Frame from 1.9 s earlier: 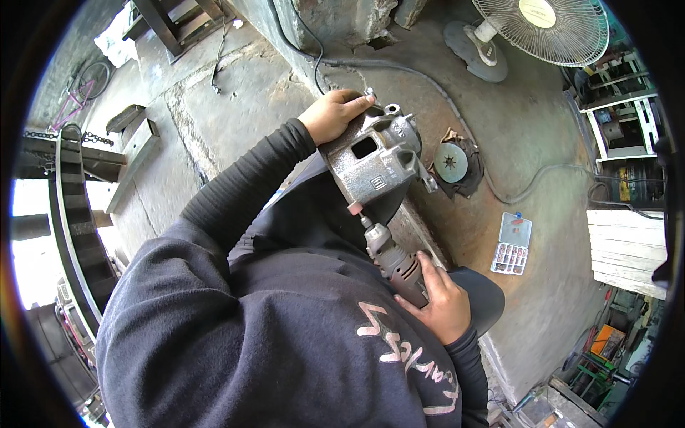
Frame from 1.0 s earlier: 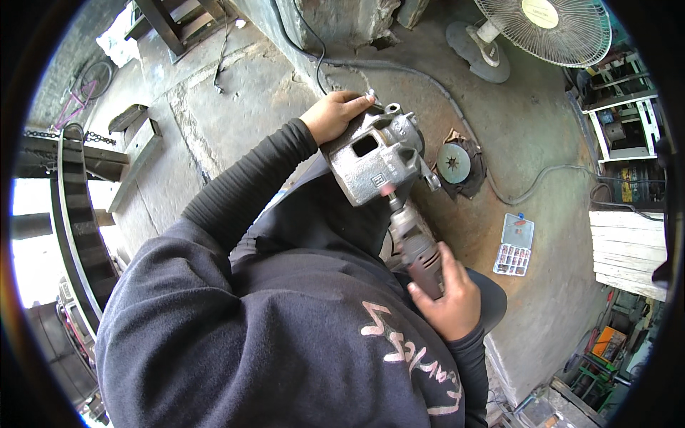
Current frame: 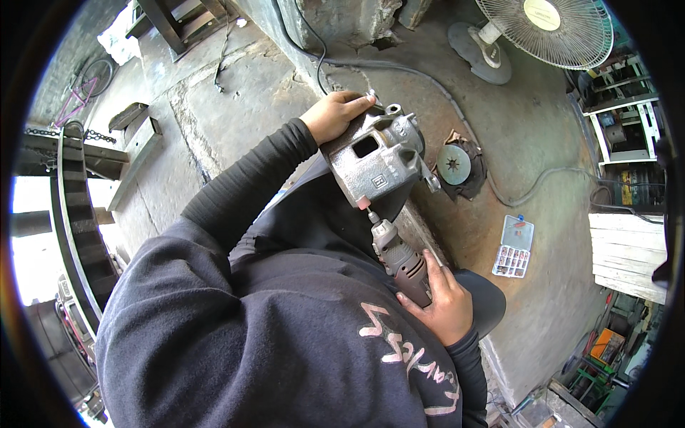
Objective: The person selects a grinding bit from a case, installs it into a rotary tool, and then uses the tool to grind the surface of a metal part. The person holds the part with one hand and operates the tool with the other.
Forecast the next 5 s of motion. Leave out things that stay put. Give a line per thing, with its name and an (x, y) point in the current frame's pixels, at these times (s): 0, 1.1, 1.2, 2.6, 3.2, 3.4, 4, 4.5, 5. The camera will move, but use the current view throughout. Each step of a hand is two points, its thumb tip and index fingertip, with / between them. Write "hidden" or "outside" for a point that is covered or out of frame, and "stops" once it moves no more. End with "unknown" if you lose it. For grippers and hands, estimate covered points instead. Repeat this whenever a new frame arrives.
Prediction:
silver metal brake caliper: (376, 156) (380, 164) (380, 163) (396, 140) stops
gray rotary tool with pink grinding bit: (400, 260) (398, 260) (397, 259) (435, 234) (435, 234) (426, 236) (422, 231) (426, 232) (429, 231)
left hand: (374, 99)/(369, 110) (379, 105)/(371, 113) (379, 105)/(371, 113) (345, 123)/(368, 133) stops
right hand: (406, 291)/(434, 244) (407, 292)/(438, 246) (406, 293)/(435, 246) (413, 269)/(455, 238) (406, 271)/(448, 239) stops

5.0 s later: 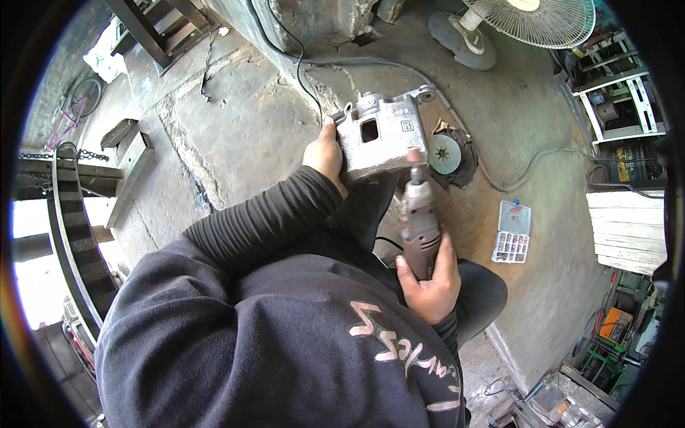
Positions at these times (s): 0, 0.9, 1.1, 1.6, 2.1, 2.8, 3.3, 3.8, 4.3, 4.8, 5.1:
silver metal brake caliper: (381, 134) (381, 132) (381, 132) (386, 136) (383, 135) (381, 134) (375, 142) (377, 159) stops
gray rotary tool with pink grinding bit: (420, 223) (402, 227) (399, 229) (413, 241) (415, 241) (428, 238) (448, 239) (415, 236) (411, 233) stops
left hand: (328, 119)/(353, 129) (331, 117)/(356, 125) (329, 119)/(353, 127) (328, 119)/(352, 128) (329, 117)/(352, 130) (327, 121)/(350, 130) (337, 97)/(355, 116) (396, 106)/(375, 117) stops
right hand: (396, 261)/(438, 225) (394, 261)/(435, 225) (391, 266)/(429, 228) (396, 285)/(433, 247) (398, 284)/(435, 244) (399, 282)/(436, 242) (425, 280)/(459, 243) (403, 277)/(437, 239) (398, 273)/(433, 237) stops

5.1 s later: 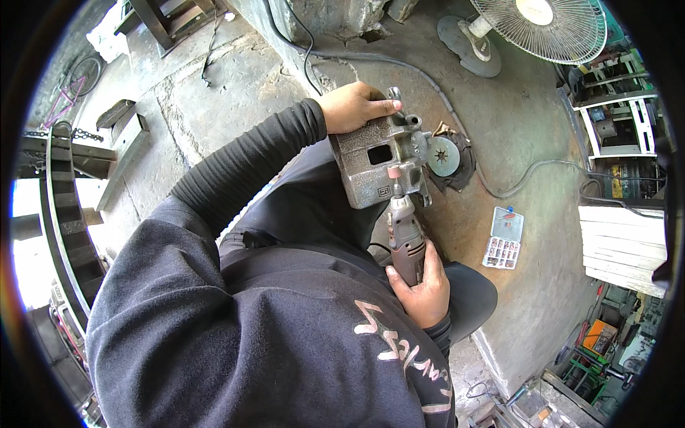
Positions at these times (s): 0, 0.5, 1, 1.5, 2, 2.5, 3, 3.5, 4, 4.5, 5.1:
gray rotary tool with pink grinding bit: (406, 233) (407, 239) (407, 236) (404, 232) (393, 238) (384, 242) (380, 243) (380, 243) (397, 245) (388, 249) (402, 242)
left hand: (403, 107)/(380, 115) (401, 106)/(380, 113) (401, 106)/(379, 114) (403, 106)/(379, 115) (403, 106)/(382, 114) (401, 103)/(380, 112) (400, 103)/(381, 112) (397, 103)/(380, 112) (392, 99)/(376, 112) (384, 93)/(371, 108) (373, 94)/(372, 103)
right hand: (388, 271)/(426, 238) (389, 276)/(427, 242) (392, 275)/(428, 240) (388, 271)/(426, 236) (383, 273)/(421, 237) (379, 275)/(415, 238) (378, 277)/(412, 239) (379, 277)/(414, 238) (392, 278)/(427, 243) stops

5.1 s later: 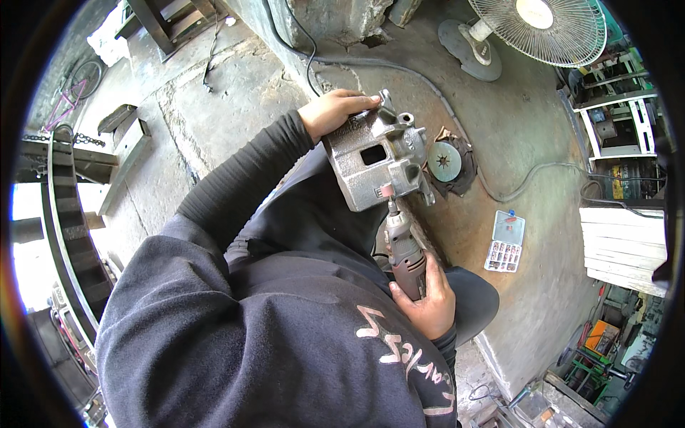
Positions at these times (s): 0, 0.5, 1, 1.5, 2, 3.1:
gray rotary tool with pink grinding bit: (405, 248) (404, 248) (403, 243) (397, 243) (398, 244) (387, 250)
left hand: (376, 101)/(374, 110) (344, 178)/(369, 118) (335, 175)/(362, 114) stops

